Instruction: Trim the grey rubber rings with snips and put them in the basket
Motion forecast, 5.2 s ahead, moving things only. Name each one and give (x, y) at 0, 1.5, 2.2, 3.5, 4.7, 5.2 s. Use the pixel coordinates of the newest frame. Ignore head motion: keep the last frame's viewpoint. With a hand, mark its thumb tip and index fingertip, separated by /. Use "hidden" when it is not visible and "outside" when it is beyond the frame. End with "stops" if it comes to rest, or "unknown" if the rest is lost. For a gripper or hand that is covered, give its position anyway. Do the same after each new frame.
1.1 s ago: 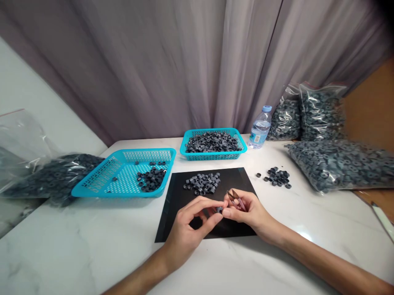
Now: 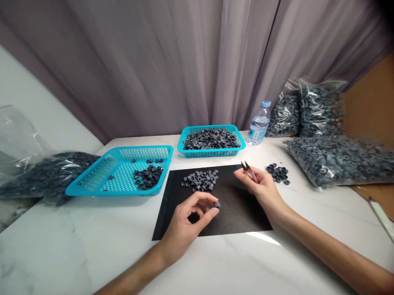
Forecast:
pink-handled metal snips: (249, 171) (239, 212) (241, 205) (230, 205) (224, 200) (225, 199)
left hand: (217, 209)/(217, 204) (219, 204)/(222, 216) (214, 200)/(221, 210) (218, 212)/(216, 213) (188, 194)/(196, 192) (180, 187)/(185, 186)
right hand: (239, 171)/(239, 178) (224, 213)/(216, 205) (223, 206)/(220, 207) (217, 205)/(224, 217) (230, 200)/(226, 202) (230, 200)/(226, 200)

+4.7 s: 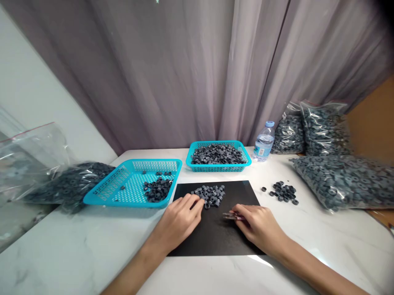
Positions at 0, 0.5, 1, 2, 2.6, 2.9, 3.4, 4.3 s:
pink-handled metal snips: (233, 216) (233, 215) (231, 216) (231, 216) (229, 217) (229, 216) (231, 215) (242, 237)
grey rubber ring: hidden hidden hidden (208, 212) (216, 218) (217, 218) (215, 213) (227, 223)
left hand: (197, 208)/(205, 206) (189, 200)/(194, 199) (189, 200)/(193, 205) (211, 214)/(211, 215) (216, 221)/(220, 221) (217, 221)/(220, 221) (215, 212)/(217, 213) (229, 225)/(224, 218)
right hand: (238, 217)/(234, 218) (239, 217)/(235, 216) (237, 215)/(233, 216) (236, 216)/(233, 217) (236, 215)/(233, 217) (235, 216)/(234, 217) (237, 215)/(235, 218) (235, 230)/(231, 220)

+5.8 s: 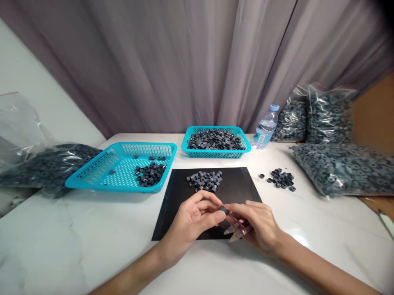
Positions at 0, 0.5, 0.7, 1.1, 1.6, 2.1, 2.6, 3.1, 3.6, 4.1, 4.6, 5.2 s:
pink-handled metal snips: (238, 230) (240, 229) (239, 230) (233, 197) (262, 183) (240, 187) (231, 222) (231, 230) (235, 229) stops
left hand: (226, 213)/(221, 206) (228, 214)/(220, 207) (229, 216)/(220, 209) (194, 188)/(196, 184) (201, 196)/(205, 196) (205, 197)/(208, 201) (217, 196)/(219, 204) (219, 201)/(218, 211) (224, 212)/(221, 208) (222, 212)/(221, 206) (222, 211)/(226, 208) (219, 206)/(226, 204)
right hand: (231, 217)/(226, 208) (231, 218)/(228, 208) (233, 219)/(227, 211) (240, 194)/(236, 194) (273, 182)/(271, 179) (244, 187)/(247, 188) (227, 216)/(224, 201) (225, 220)/(223, 207) (229, 214)/(226, 215) (226, 214)/(228, 207) (225, 213)/(227, 205) (225, 213)/(227, 203)

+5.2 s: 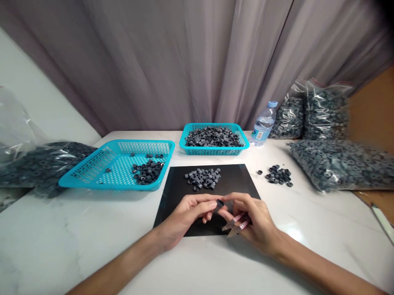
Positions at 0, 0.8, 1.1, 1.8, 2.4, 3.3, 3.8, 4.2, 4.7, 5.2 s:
pink-handled metal snips: (235, 225) (238, 222) (237, 218) (237, 212) (224, 213) (232, 230) (250, 220) (243, 204) (240, 200) (240, 200)
grey rubber ring: (219, 204) (219, 202) (219, 201) hidden hidden (122, 184) stops
left hand: (217, 203)/(224, 201) (217, 199)/(222, 216) (217, 197)/(223, 217) (216, 203)/(228, 206) (136, 165)/(142, 164) (208, 191)/(210, 189) (206, 187)/(208, 184) (206, 187)/(215, 187) (214, 195)/(216, 188) (212, 193)/(216, 188)
right hand: (224, 210)/(225, 199) (223, 208)/(224, 198) (224, 206)/(226, 197) (232, 201)/(226, 198) (229, 204)/(211, 192) (225, 213)/(207, 195) (238, 204)/(225, 195) (240, 193)/(232, 186) (236, 191)/(232, 185) (236, 191)/(232, 185)

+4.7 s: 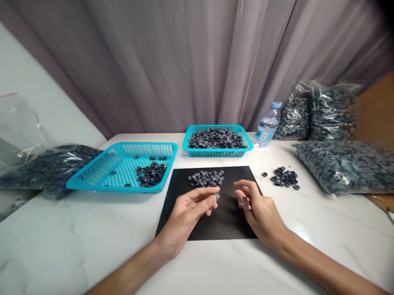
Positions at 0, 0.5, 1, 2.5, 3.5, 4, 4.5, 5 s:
pink-handled metal snips: (245, 202) (245, 203) (243, 206) (230, 198) (230, 237) (230, 209) (230, 211) (229, 202)
grey rubber ring: hidden hidden hidden hidden (210, 192) (210, 194) (213, 199) (219, 202)
left hand: (218, 198)/(220, 190) (216, 195)/(220, 191) (219, 197)/(220, 193) (204, 192)/(205, 196) (208, 188)/(210, 192) (210, 189)/(209, 195) (212, 192)/(213, 199) (218, 197)/(222, 205)
right hand: (241, 193)/(237, 187) (241, 193)/(236, 187) (239, 196)/(233, 192) (231, 200)/(233, 206) (231, 236)/(231, 241) (233, 207)/(228, 203) (233, 216)/(225, 202) (237, 206)/(227, 190)

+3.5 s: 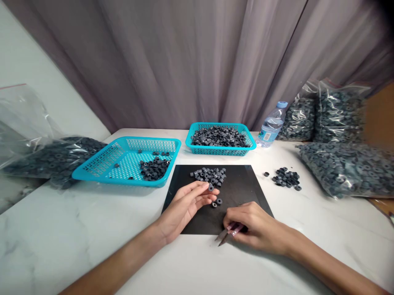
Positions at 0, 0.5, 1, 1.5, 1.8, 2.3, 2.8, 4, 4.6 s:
pink-handled metal snips: (229, 233) (230, 205) (231, 207) (230, 198) stops
grey rubber ring: (211, 188) (212, 190) (215, 194) (220, 198) (220, 198) (220, 199) (221, 199) stops
left hand: (210, 184)/(211, 188) (212, 185)/(211, 191) (214, 188)/(215, 194) (220, 193)/(223, 201) (221, 193)/(222, 200) (223, 193)/(223, 201) (221, 195)/(221, 202) stops
right hand: (231, 231)/(230, 236) (234, 204)/(229, 199) (233, 212)/(226, 198) (238, 202)/(229, 186) (239, 202)/(229, 187) (238, 202)/(230, 187) (237, 201)/(231, 190) stops

